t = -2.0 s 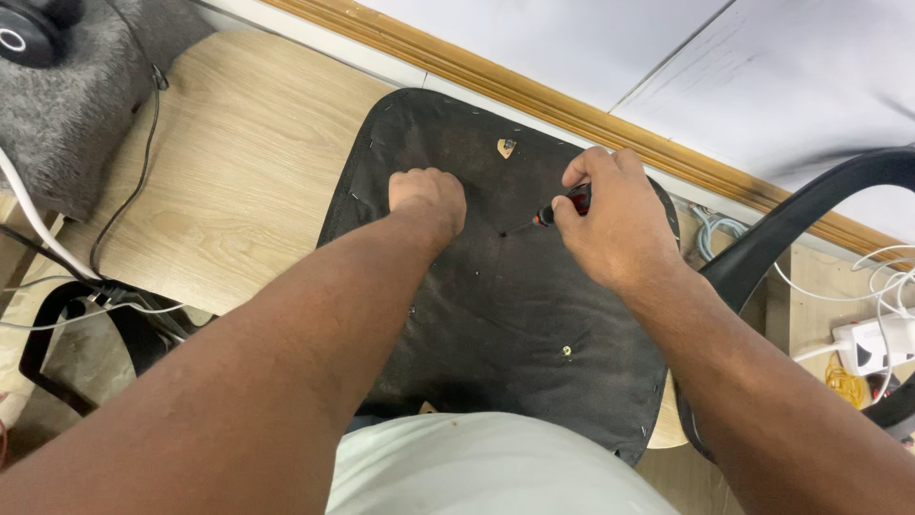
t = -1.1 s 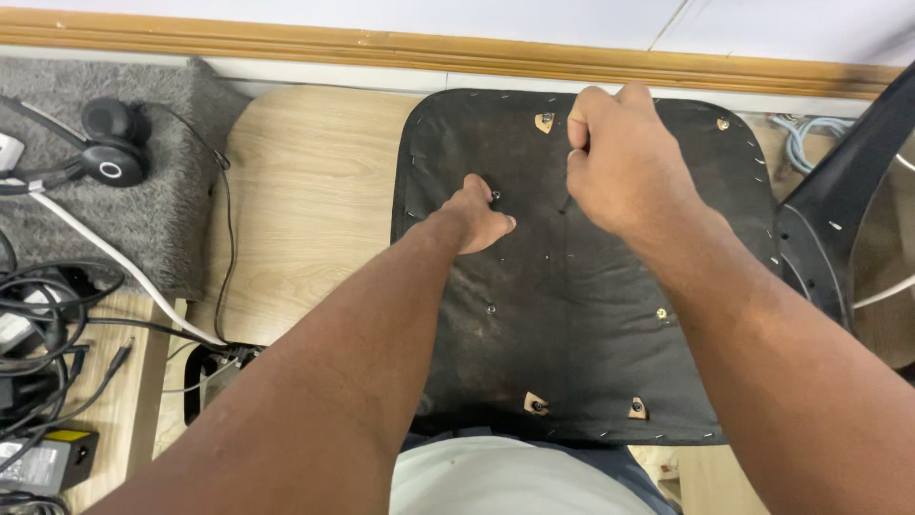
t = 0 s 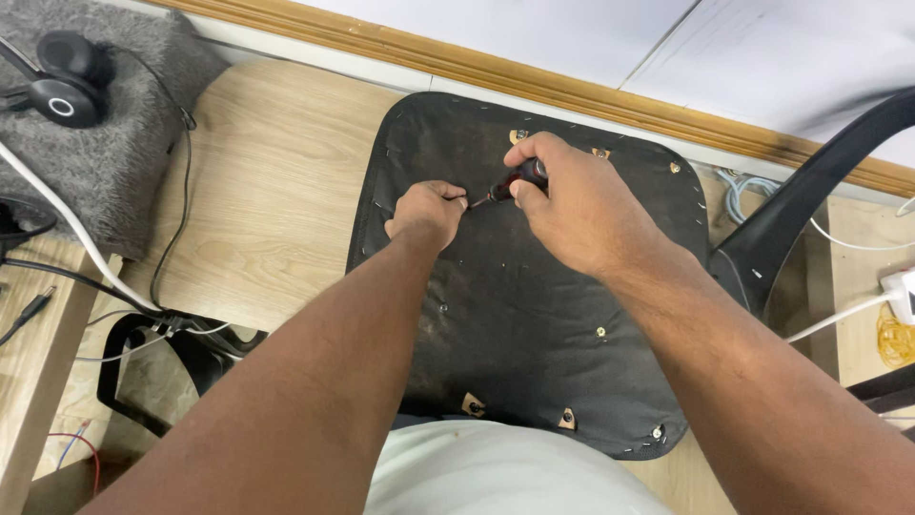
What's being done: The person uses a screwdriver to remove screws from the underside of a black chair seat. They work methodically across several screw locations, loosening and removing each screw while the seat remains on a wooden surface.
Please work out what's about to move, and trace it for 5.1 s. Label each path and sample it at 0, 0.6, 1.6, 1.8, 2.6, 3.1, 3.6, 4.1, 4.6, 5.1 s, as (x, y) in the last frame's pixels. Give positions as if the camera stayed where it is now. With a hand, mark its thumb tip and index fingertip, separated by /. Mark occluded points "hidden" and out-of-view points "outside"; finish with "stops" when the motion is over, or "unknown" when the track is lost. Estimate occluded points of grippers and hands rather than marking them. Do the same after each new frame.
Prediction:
screwdriver with dark red and black handle: (512, 185) (503, 178) (490, 216) (500, 176) (496, 179) (505, 171) (498, 165) (476, 168) (488, 168) (487, 165)
right hand: (515, 189)/(519, 168) (506, 186)/(508, 164) (481, 196)/(495, 171) (498, 166)/(514, 142) (499, 177)/(510, 148) (511, 171)/(525, 151) (499, 157)/(506, 138) (474, 159)/(506, 143) (488, 171)/(518, 138) (497, 170)/(496, 140)

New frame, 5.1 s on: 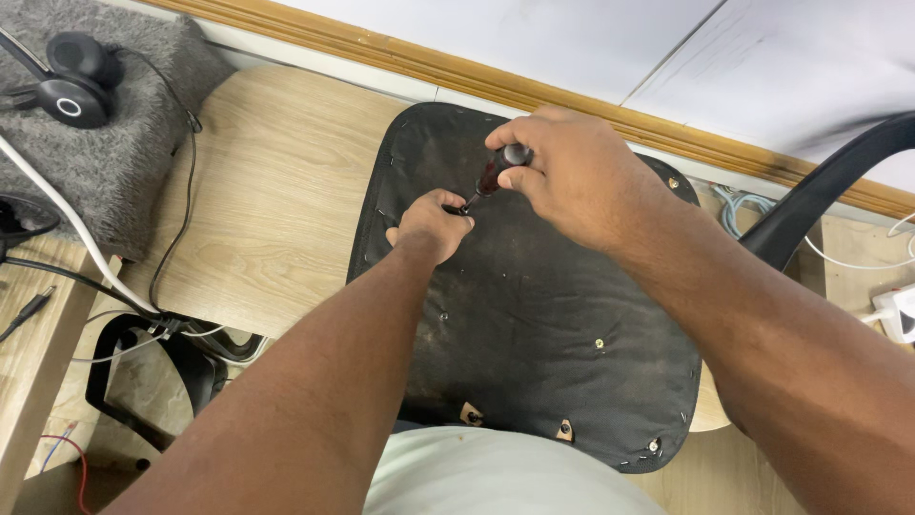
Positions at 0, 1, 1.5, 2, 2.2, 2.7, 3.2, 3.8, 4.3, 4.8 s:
screwdriver with dark red and black handle: (493, 175) (519, 185) (499, 178) stops
right hand: (504, 180)/(503, 149) (532, 168)/(542, 158) (504, 163)/(535, 149) (502, 177)/(502, 147) (501, 171)/(535, 173) (505, 173)/(497, 145) (499, 185)/(487, 157) (502, 177)/(487, 147) (488, 168)/(511, 143) (495, 169)/(517, 144)

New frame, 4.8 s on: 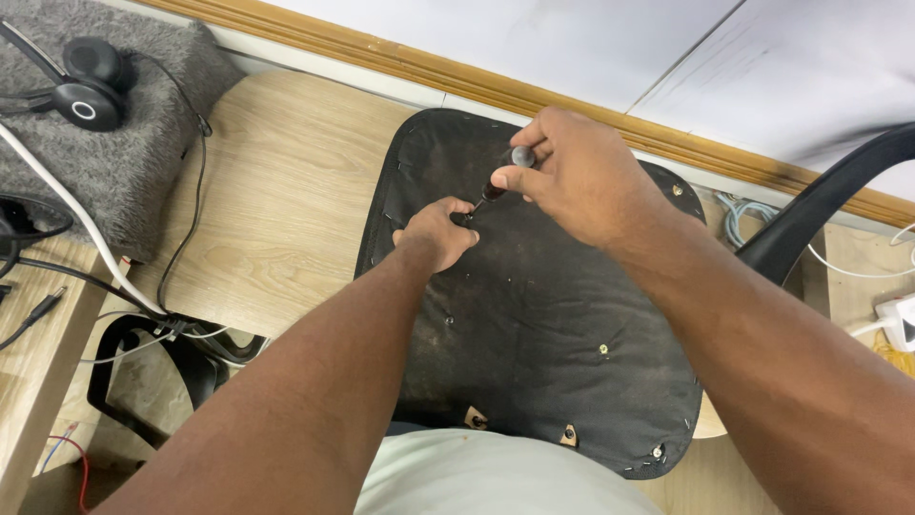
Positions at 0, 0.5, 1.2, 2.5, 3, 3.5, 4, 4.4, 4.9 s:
left hand: (475, 239)/(469, 213) (474, 241)/(470, 213) (476, 241)/(470, 211) (470, 275)/(459, 203) (471, 277)/(457, 203) (468, 272)/(456, 208) stops
right hand: (501, 174)/(523, 150) (506, 199)/(511, 164) (508, 186)/(512, 150) (493, 199)/(484, 169) (503, 195)/(492, 160) (488, 179)/(513, 152) (499, 175)/(513, 159) (509, 191)/(510, 177) (504, 170)/(508, 147)

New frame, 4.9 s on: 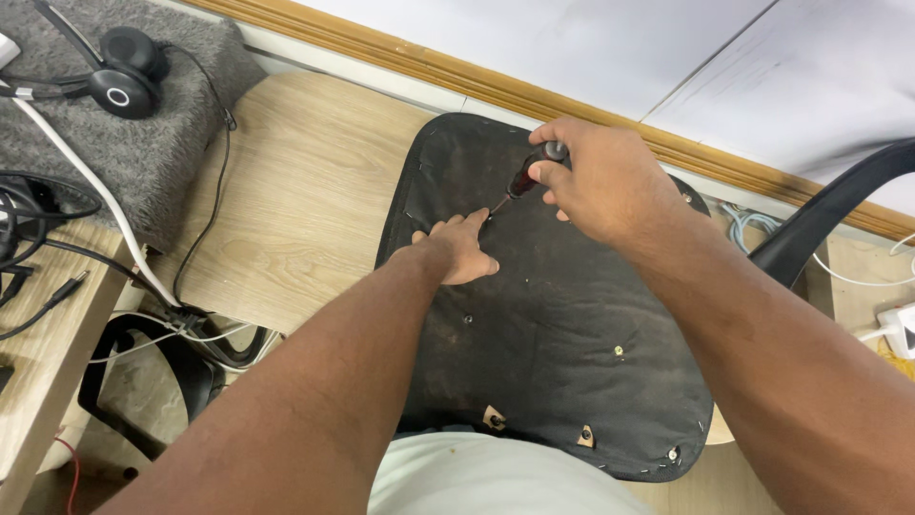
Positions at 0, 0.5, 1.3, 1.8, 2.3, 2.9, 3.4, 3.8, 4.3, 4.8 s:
right hand: (537, 175)/(540, 152) (541, 176)/(536, 144) (530, 184)/(535, 151) (536, 164)/(526, 136) (539, 178)/(536, 144) (536, 182)/(537, 153) (538, 190)/(536, 154) (543, 179)/(546, 149) (541, 180)/(539, 147) (519, 192)/(535, 174)

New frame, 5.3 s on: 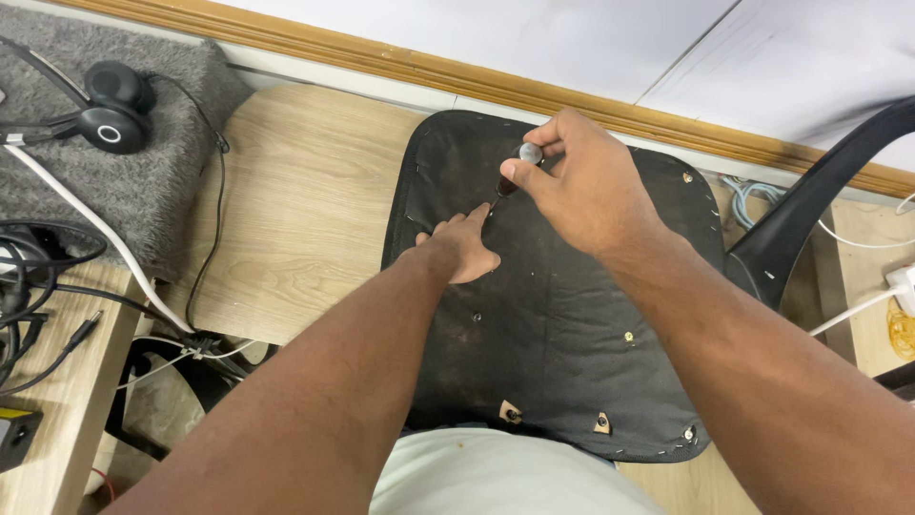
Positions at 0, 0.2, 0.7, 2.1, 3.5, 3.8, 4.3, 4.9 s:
screwdriver with dark red and black handle: (512, 176) (518, 171) (524, 171) (533, 179) (532, 177) (537, 182) (533, 181) (526, 179)
right hand: (503, 163)/(530, 137) (530, 170)/(524, 138) (536, 162)/(532, 141) (538, 165)/(570, 155) (550, 163)/(570, 149) (558, 179)/(555, 156) (547, 179)/(545, 157) (542, 175)/(554, 152)

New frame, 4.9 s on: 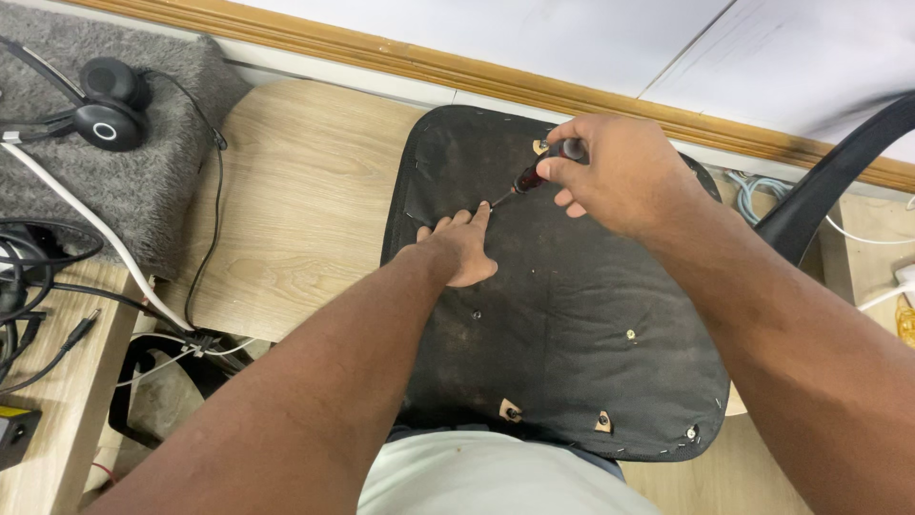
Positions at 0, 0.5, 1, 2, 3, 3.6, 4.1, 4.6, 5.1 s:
right hand: (547, 171)/(558, 148) (550, 165)/(542, 144) (545, 174)/(546, 146) (531, 183)/(546, 152) (539, 177)/(529, 142) (545, 168)/(537, 141) (537, 177)/(529, 141) (533, 173)/(529, 147) (549, 170)/(556, 155)

